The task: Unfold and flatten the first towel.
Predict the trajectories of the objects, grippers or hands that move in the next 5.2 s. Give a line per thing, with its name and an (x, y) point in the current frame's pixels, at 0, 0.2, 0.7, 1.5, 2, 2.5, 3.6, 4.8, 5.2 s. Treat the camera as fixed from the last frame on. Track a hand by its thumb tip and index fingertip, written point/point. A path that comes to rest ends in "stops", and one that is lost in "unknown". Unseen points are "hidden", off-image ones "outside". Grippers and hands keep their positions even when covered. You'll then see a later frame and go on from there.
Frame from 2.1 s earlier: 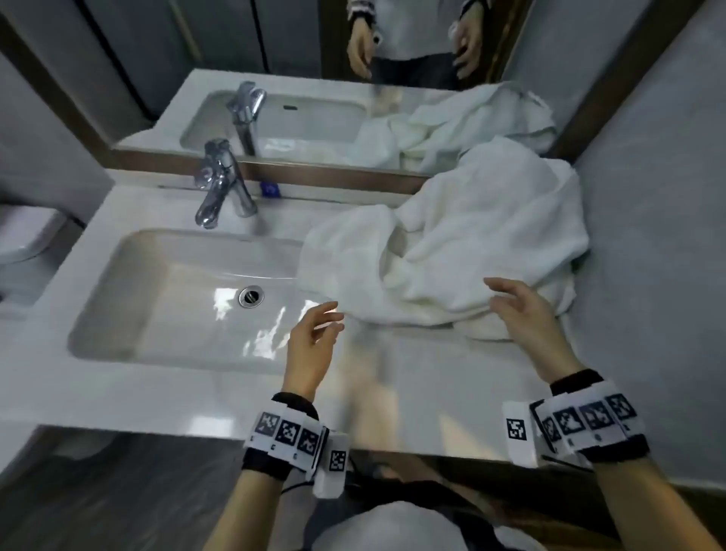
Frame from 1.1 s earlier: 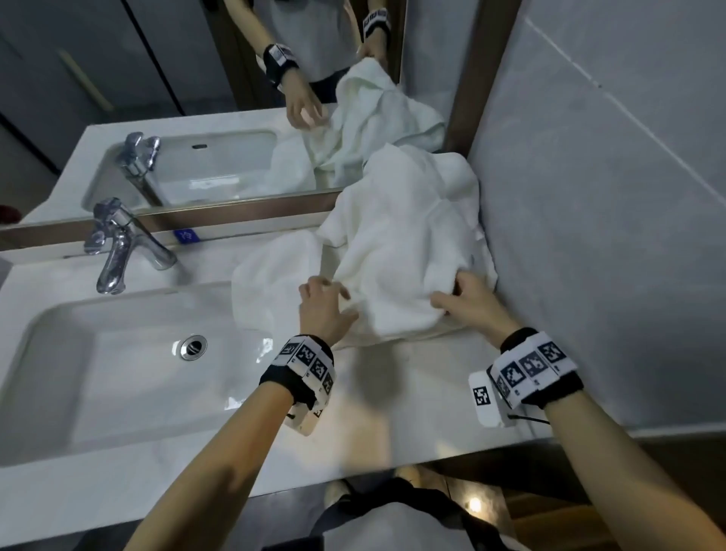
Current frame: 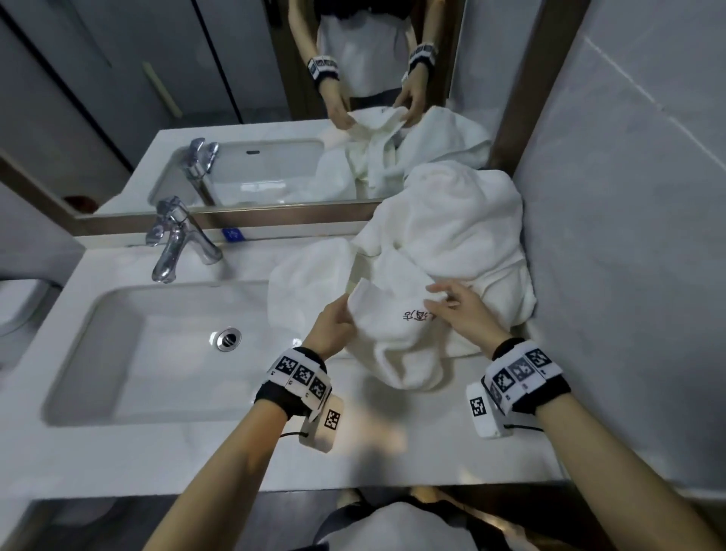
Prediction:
white hand towel with red logo: (369, 312) (364, 317) (398, 318) (401, 333) (399, 337) (394, 338) (381, 339) (344, 325) (309, 305)
left hand: (348, 331)/(361, 316) (327, 341)/(336, 333) (351, 301)/(317, 291) (333, 316)/(345, 308) (335, 328)/(356, 306) (327, 272)/(325, 285) (343, 356)/(357, 341) (313, 260)/(324, 270) (209, 188)/(236, 189)
right hand: (424, 302)/(426, 289) (413, 319)/(415, 315) (520, 285)/(498, 276) (489, 317)/(478, 300) (455, 349)/(447, 325) (426, 335)/(429, 342) (371, 324)/(393, 343) (350, 321)/(349, 309) (376, 308)/(382, 315)

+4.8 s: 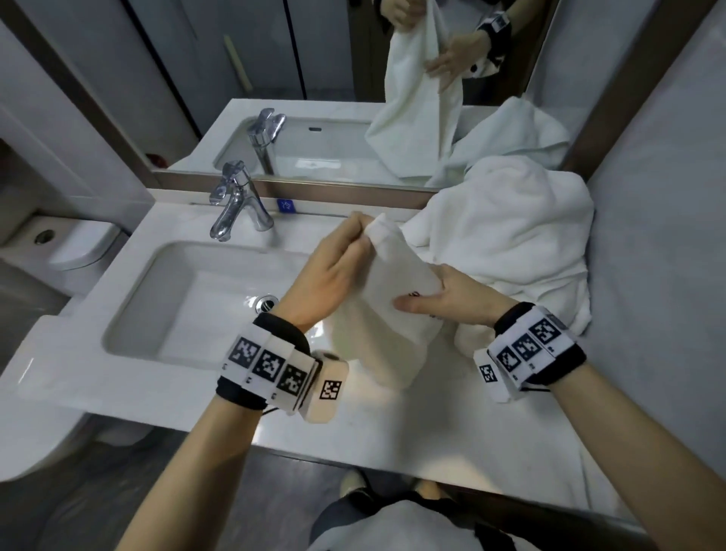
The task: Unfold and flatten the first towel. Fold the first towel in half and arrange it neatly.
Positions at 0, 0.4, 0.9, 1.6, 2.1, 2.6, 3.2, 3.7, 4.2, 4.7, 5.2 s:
white hand towel with red logo: (386, 307) (356, 282) (382, 323) (439, 320) (438, 337) (436, 334) (457, 316) (462, 318) (460, 320) (455, 329) (442, 331)
left hand: (369, 235)/(379, 247) (284, 147)/(310, 150) (260, 233)/(273, 241) (309, 247)/(318, 253) (336, 272)/(330, 284) (332, 285)/(333, 284) (345, 282)/(346, 280) (348, 323)/(347, 312) (361, 334)/(366, 317) (339, 327)/(338, 324) (336, 342)/(335, 337)
right hand: (392, 303)/(394, 291) (420, 295)/(426, 303) (489, 296)/(490, 303) (558, 235)/(570, 234) (537, 287)/(543, 286) (554, 300)/(546, 305) (572, 265)/(569, 273) (560, 345)/(555, 336) (549, 347)/(547, 347) (529, 385)/(561, 374) (530, 409)/(532, 414)

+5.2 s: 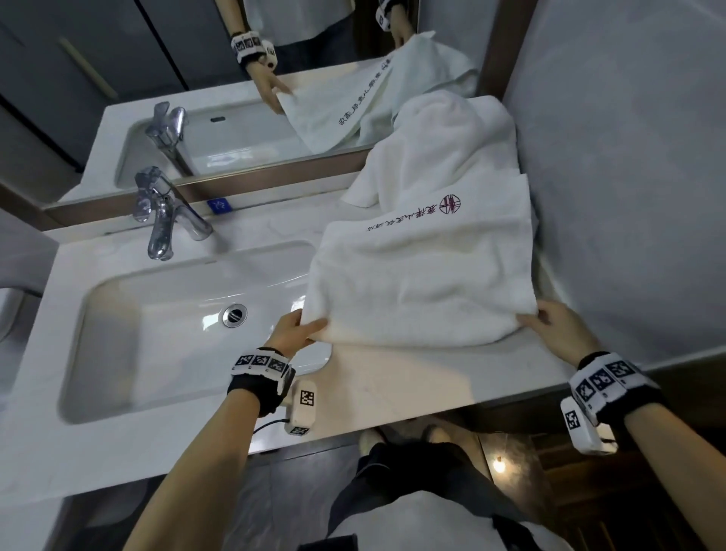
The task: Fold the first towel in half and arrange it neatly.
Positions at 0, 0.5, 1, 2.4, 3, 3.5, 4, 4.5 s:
white hand towel with red logo: (422, 275) (434, 297) (429, 294) (415, 287) (410, 259) (412, 270) (417, 268) (417, 281)
left hand: (325, 321)/(322, 317) (317, 326)/(304, 349) (324, 278)/(304, 277) (316, 239)/(318, 239) (301, 214)/(298, 213) (321, 264)/(321, 273) (308, 253)/(301, 263) (323, 318)/(319, 318)
right hand: (517, 314)/(519, 318) (527, 318)/(534, 327) (513, 237)/(512, 235) (492, 190)/(499, 211) (503, 144)/(521, 125) (485, 218)/(495, 216) (521, 252)/(513, 251) (504, 324)/(511, 320)

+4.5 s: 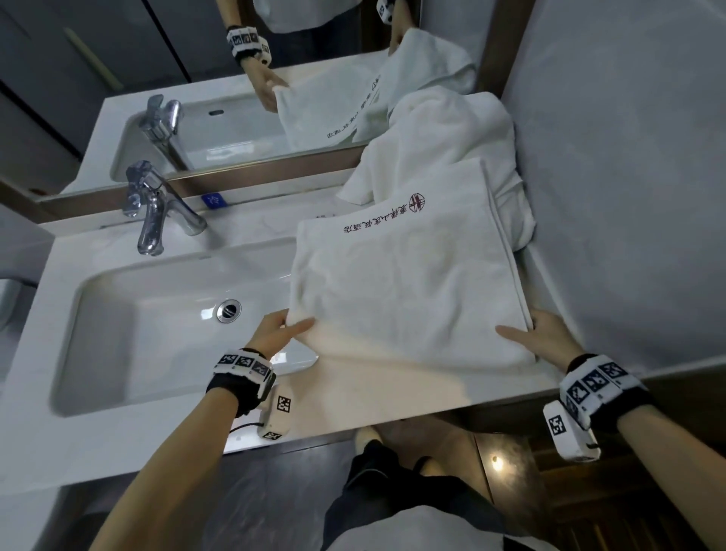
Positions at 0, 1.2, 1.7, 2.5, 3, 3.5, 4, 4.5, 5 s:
white hand towel with red logo: (408, 282) (412, 298) (415, 297) (415, 303) (413, 310) (412, 335) (402, 317) (384, 283) (378, 272)
left hand: (312, 317)/(310, 317) (303, 351)/(305, 369) (310, 354)/(300, 376) (299, 363)/(289, 379) (297, 390)/(294, 386) (301, 452)/(302, 409) (263, 360)/(267, 377) (253, 291)/(259, 294) (270, 261)/(271, 270)
right hand: (496, 327)/(504, 323) (510, 330)/(526, 329) (509, 320)/(516, 312) (526, 294)/(535, 301) (532, 351)/(550, 329) (558, 408)/(522, 373) (519, 291)/(519, 300) (478, 214)/(488, 232) (447, 208)/(469, 226)

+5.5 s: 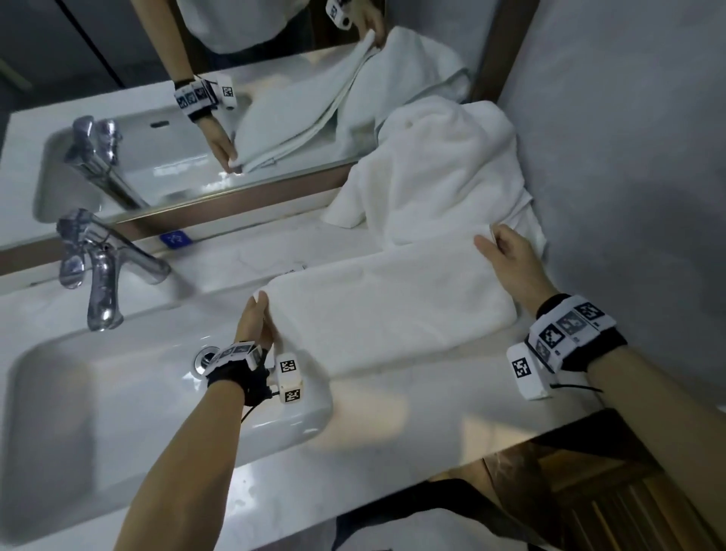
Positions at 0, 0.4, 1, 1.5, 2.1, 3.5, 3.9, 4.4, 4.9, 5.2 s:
white hand towel with red logo: (388, 307) (399, 314) (427, 302) (432, 345) (434, 408) (429, 393) (432, 396) (429, 409) (434, 415) (428, 405)
left hand: (265, 292)/(276, 291) (271, 290)/(283, 288) (264, 291)/(278, 293) (264, 354)/(259, 350) (297, 523)/(309, 499) (384, 457)/(401, 429) (362, 458)/(383, 448) (379, 498)/(384, 478) (396, 396)/(392, 374) (414, 394)/(404, 356)
right hand: (475, 238)/(493, 252) (506, 255)/(512, 273) (571, 232)/(576, 216) (573, 276)/(553, 257) (561, 384)/(547, 393) (515, 408)/(498, 409) (532, 407)/(502, 396) (508, 445)/(505, 429) (477, 404)/(490, 413) (422, 384)/(416, 343)

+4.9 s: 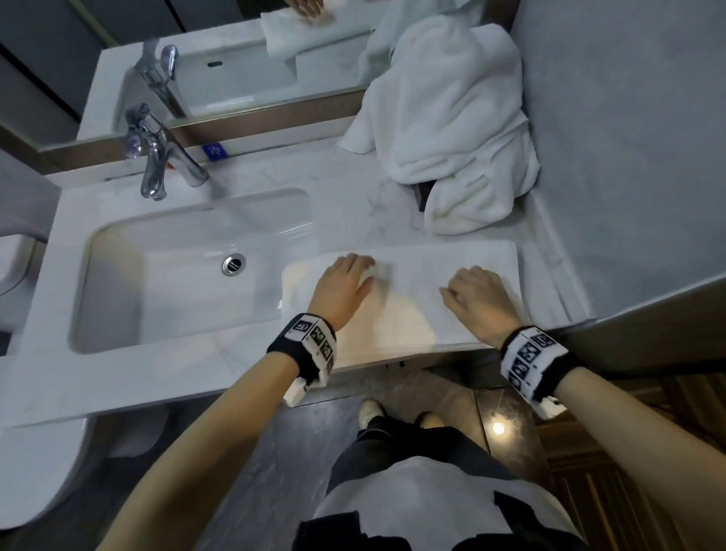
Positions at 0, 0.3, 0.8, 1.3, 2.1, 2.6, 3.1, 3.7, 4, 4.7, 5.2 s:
white hand towel with red logo: (403, 299) (403, 299) (404, 300) (415, 300) (436, 286) (424, 281) (375, 279) (369, 279) (375, 281) (443, 283) (483, 268)
left hand: (372, 278)/(373, 264) (392, 287)/(388, 256) (339, 284)/(311, 264) (323, 274)/(299, 263) (442, 283)/(437, 251) (404, 259)/(394, 225) (320, 294)/(322, 281) (337, 261)/(328, 234) (373, 282)/(363, 247) (442, 291)/(431, 253) (487, 279)/(474, 239)
right hand: (440, 291)/(453, 304) (400, 279)/(400, 246) (467, 280)/(476, 248) (491, 296)/(522, 302) (517, 251)/(529, 229) (477, 233)/(489, 195) (344, 258)/(348, 218) (391, 250)/(387, 232) (381, 269)/(388, 235) (452, 269)/(456, 237) (492, 253)/(505, 224)

